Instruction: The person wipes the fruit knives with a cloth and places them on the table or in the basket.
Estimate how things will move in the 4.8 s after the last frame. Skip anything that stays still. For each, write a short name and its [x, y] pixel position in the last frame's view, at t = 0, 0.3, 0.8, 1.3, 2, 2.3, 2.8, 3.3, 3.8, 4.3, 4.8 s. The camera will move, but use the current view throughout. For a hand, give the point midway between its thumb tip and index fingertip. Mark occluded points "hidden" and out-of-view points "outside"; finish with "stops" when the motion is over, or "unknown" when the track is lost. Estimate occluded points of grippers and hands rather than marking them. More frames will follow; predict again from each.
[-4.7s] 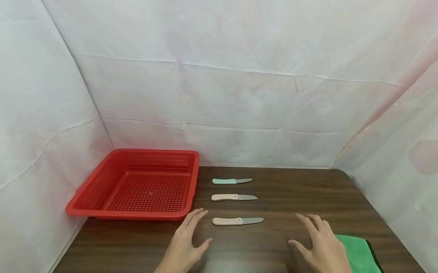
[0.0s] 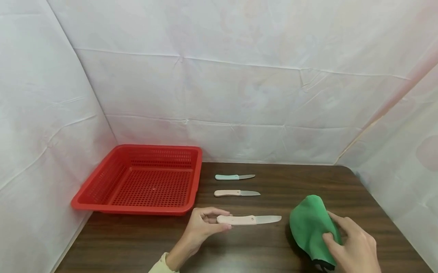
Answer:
green cloth: [313, 230] [302, 228] [297, 225] [293, 224] [279, 217] [280, 219] [289, 230] [289, 224] [283, 217] [281, 217] [290, 228]
right hand: [328, 224] [316, 221] [310, 219] [303, 217] [276, 232] [283, 233] [295, 230] [300, 219] [280, 224] [278, 230] [293, 229]

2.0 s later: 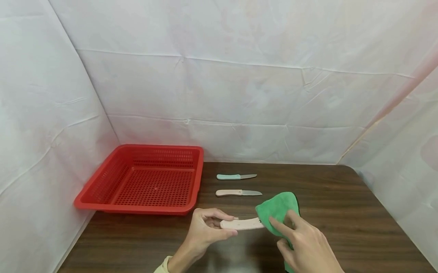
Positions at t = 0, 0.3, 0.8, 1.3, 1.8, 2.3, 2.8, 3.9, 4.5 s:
green cloth: [281, 217] [282, 219] [291, 231] [291, 224] [285, 217] [283, 217] [292, 228] [288, 223] [281, 218]
left hand: [234, 229] [232, 229] [227, 228] [228, 230] [233, 228] [231, 227] [224, 228] [228, 230] [229, 228]
right hand: [277, 232] [285, 233] [297, 230] [302, 219] [282, 224] [280, 230] [295, 229] [291, 221] [278, 232]

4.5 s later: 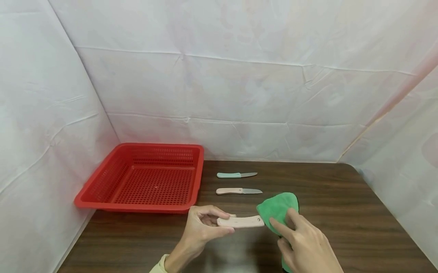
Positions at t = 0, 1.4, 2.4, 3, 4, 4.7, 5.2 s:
pink-handled fruit knife: [253, 221] [246, 222] [247, 224] [241, 222] [245, 220] [244, 218] [248, 218]
green cloth: [281, 216] [297, 225] [281, 224] [293, 230] [298, 231] [297, 225] [277, 216]
left hand: [229, 226] [222, 228] [222, 229] [215, 223] [216, 218] [220, 221] [226, 223]
right hand: [278, 230] [301, 222] [282, 236] [298, 234] [304, 230] [301, 221] [275, 223]

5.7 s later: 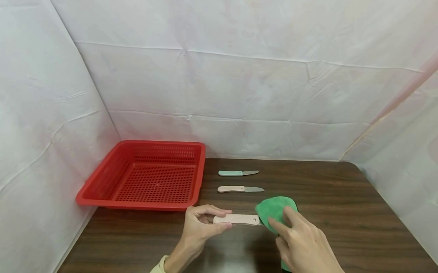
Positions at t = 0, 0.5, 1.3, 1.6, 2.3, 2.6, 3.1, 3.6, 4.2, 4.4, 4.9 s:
green cloth: [279, 217] [289, 227] [294, 224] [284, 221] [281, 224] [285, 227] [289, 226] [282, 220] [282, 227] [284, 227] [288, 225]
left hand: [227, 222] [221, 222] [223, 223] [228, 223] [223, 224] [219, 224] [220, 224] [225, 224] [219, 226] stops
right hand: [277, 230] [295, 231] [299, 221] [287, 222] [285, 234] [293, 234] [297, 227] [288, 223] [285, 232] [289, 232] [295, 227]

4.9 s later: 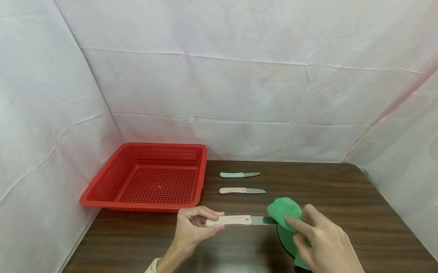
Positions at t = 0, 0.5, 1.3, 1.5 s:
green cloth: [287, 226] [278, 217] [283, 226] hidden
right hand: [294, 228] [280, 226] [287, 232] unknown

